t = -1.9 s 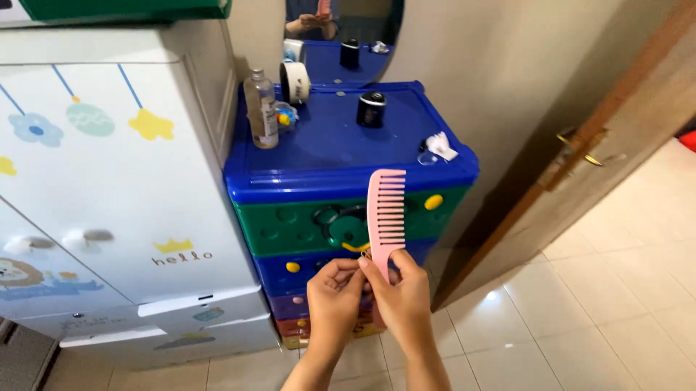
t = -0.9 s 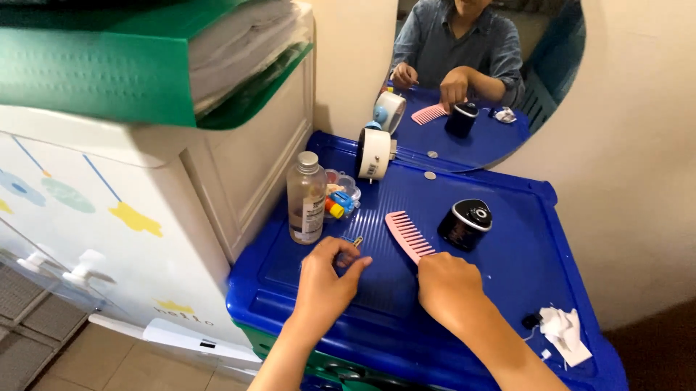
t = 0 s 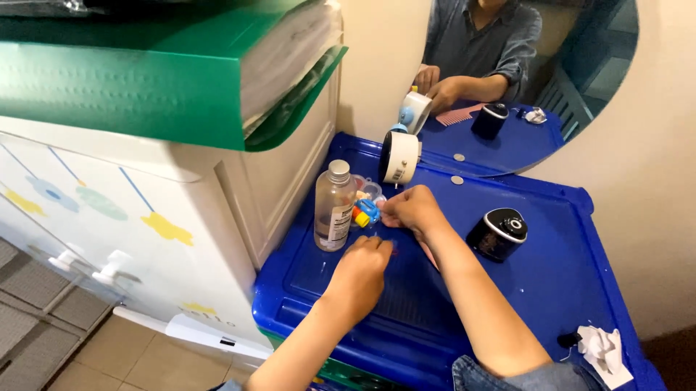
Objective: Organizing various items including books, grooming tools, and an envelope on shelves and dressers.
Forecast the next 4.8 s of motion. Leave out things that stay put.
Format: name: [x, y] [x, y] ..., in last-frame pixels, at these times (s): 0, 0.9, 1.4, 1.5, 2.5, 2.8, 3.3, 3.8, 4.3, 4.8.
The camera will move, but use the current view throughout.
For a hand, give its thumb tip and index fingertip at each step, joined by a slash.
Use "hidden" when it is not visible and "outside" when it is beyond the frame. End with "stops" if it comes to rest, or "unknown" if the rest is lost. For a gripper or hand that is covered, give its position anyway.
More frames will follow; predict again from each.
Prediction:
clear flower-shaped plastic box: [368, 201] [367, 211] [356, 212] [351, 213] [353, 210] [337, 207] [302, 204] [299, 196] [311, 195] [333, 201]
left hand: [377, 263]/[389, 250] [378, 241]/[380, 233] [368, 245]/[368, 240] [362, 247]/[367, 239] [369, 228]/[364, 231] [355, 224]/[350, 227] [321, 222]/[320, 219] [319, 211]/[320, 206] [336, 219]/[333, 219] [347, 241]/[355, 231]
right hand: [379, 203]/[383, 209] [387, 223]/[388, 225] [382, 235]/[385, 224] [378, 233]/[379, 222] [359, 272]/[359, 269] [355, 268]/[357, 263] [328, 223]/[327, 222] [323, 217]/[317, 217] [352, 198]/[352, 201] [358, 216]/[359, 212]

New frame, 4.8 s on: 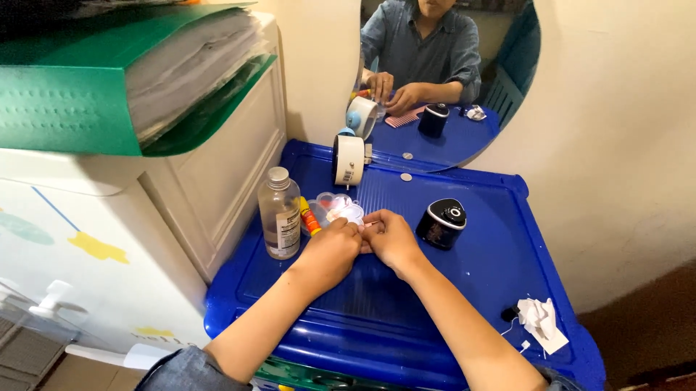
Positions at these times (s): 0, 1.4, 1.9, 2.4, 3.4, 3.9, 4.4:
pink wide-tooth comb: hidden [427, 280] [447, 338] [405, 378] outside outside hidden
clear flower-shaped plastic box: [336, 212] [378, 177] stops
green drawer with yellow handle: [348, 376] [348, 376] [348, 376] [427, 346] outside outside outside
left hand: [348, 251]/[357, 242] [414, 297]/[419, 294] [443, 333]/[453, 342] [413, 379]/[416, 381] outside [428, 375]/[435, 377] [429, 371]/[416, 356]
right hand: [360, 226]/[361, 222] [433, 294]/[451, 289] outside [432, 358]/[429, 361] outside outside/[474, 379] outside/[436, 390]

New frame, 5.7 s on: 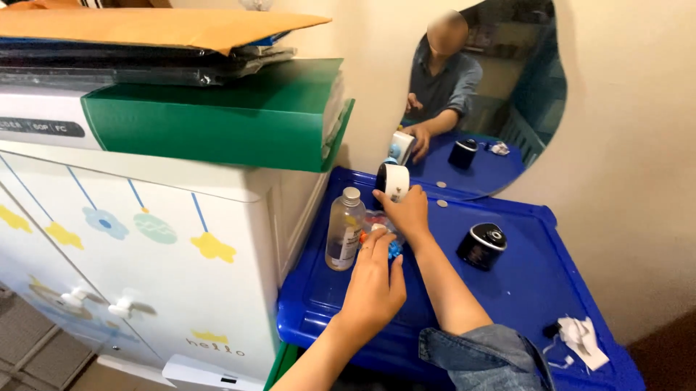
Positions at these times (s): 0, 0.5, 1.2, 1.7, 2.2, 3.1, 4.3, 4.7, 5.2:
clear flower-shaped plastic box: [377, 227] [377, 227] [377, 227] [377, 227] [377, 227] [377, 227] [359, 215] stops
white alarm clock with blue bells: [393, 181] [359, 157] [365, 164] [365, 151] [351, 152] [354, 145] stops
clear bottle with silver cap: [345, 230] [345, 230] [345, 230] [345, 230] [329, 175] [328, 163] [336, 161] [344, 161] [346, 163]
left hand: [398, 259]/[392, 233] [381, 184]/[357, 166] [359, 172]/[341, 168] [401, 189]/[399, 179] [345, 194]/[315, 171] [336, 186]/[312, 158] [352, 210]/[338, 196] [358, 219]/[345, 202] [364, 224]/[345, 202]
right hand: [375, 194]/[409, 192] [351, 177]/[368, 164] [383, 168]/[401, 148] [374, 159]/[377, 146] [357, 164]/[361, 143] [344, 195]/[333, 174] [324, 174]/[353, 155] [334, 177]/[363, 160] [342, 174]/[368, 162]

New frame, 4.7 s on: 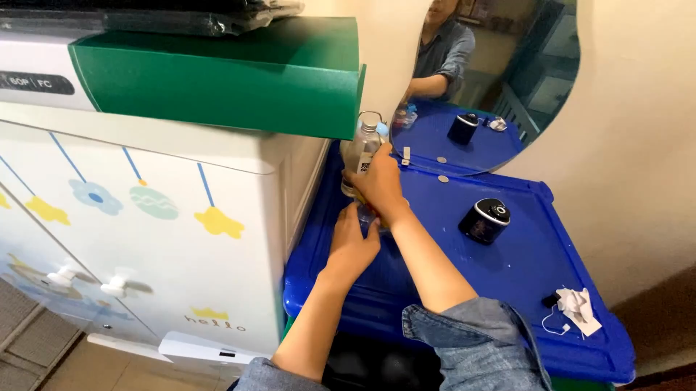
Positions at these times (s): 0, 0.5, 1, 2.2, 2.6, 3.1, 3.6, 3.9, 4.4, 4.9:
clear flower-shaped plastic box: [371, 216] [384, 216] [413, 212] [392, 196] stops
yellow glue stick with small blue toy: [378, 205] [378, 205] [378, 205] [378, 205] [386, 200] [378, 192] [386, 217] [386, 257] [385, 257] [391, 294]
black sharpener with silver rim: [485, 220] [485, 220] [497, 205] [329, 228] [337, 214] [347, 197] [349, 194] [358, 206] [375, 244] [375, 244]
left hand: [375, 222]/[358, 202] [382, 227]/[359, 202] [397, 234]/[384, 186] [352, 231]/[324, 211] [351, 236]/[325, 203] [350, 226]/[328, 193] [341, 217]/[327, 188] [358, 214]/[353, 194] [382, 230]/[371, 210] [447, 322]/[437, 268]
right hand: [344, 172]/[377, 152] [357, 171]/[386, 156] [472, 213]/[504, 181] [360, 240]/[366, 207] [397, 215]/[403, 198] [380, 202]/[389, 185] [379, 234]/[392, 207] [378, 262]/[376, 233] [378, 252]/[371, 222] [475, 372]/[484, 328]

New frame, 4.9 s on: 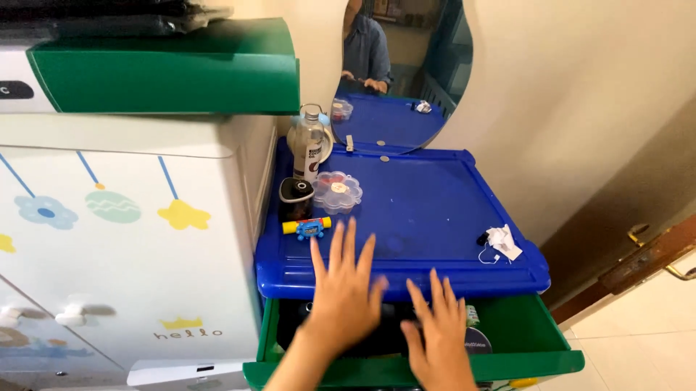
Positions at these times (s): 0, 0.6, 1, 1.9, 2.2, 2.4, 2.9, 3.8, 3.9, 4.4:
green drawer with yellow handle: [400, 371] [392, 338] [391, 299] [334, 274] [324, 263] [316, 254] [315, 239] [315, 229] [301, 243] [301, 243]
left hand: [379, 280]/[368, 235] [381, 295]/[358, 262] [381, 264]/[373, 256] [309, 250]/[319, 231] [300, 235]/[306, 223] [297, 226]/[300, 214] [292, 218]/[291, 197] [285, 226]/[276, 202] [265, 235]/[246, 225] [168, 258]/[169, 248]
right hand: [406, 319]/[410, 281] [400, 284]/[400, 273] [386, 242]/[394, 248] [322, 251]/[329, 230] [305, 237]/[317, 218] [302, 227]/[309, 210] [281, 205]/[289, 197] [279, 215]/[297, 193] [272, 226]/[292, 199] [196, 261]/[170, 273]

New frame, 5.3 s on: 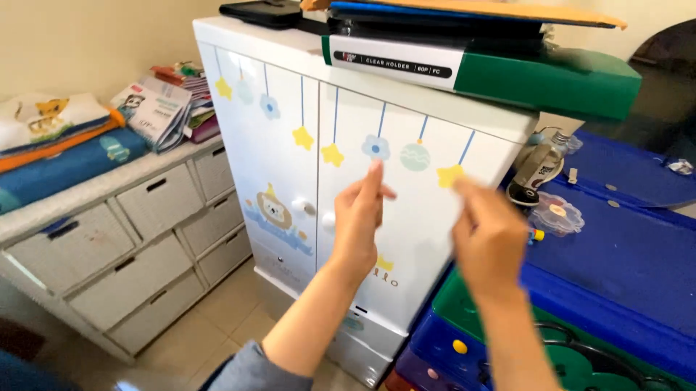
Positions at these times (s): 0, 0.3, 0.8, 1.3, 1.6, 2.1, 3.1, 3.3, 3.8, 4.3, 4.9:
brown envelope with dark folders: [468, 11] [516, 24] [548, 21] [533, 28] [529, 28] [543, 20] [541, 38] [540, 39] [540, 40] [566, 55] [554, 50]
left hand: [375, 164]/[389, 192] [439, 126]/[445, 139] [456, 75]/[466, 84] [453, 11]/[450, 41] [453, 15]/[448, 40] [461, 36]/[457, 42] [460, 46]/[465, 59] [445, 47]/[452, 47] [442, 39]/[429, 25] [428, 41]/[438, 35] [430, 56]/[421, 47]
right hand: [465, 207]/[458, 185] [601, 60]/[595, 12] [693, 38]/[659, 14] [657, 37]/[626, 22] [594, 57]/[600, 19] [624, 30]/[622, 22] [601, 54]/[602, 46] [597, 59]/[607, 43] [590, 66]/[602, 48] [628, 90]/[632, 73] [610, 74]/[602, 65]

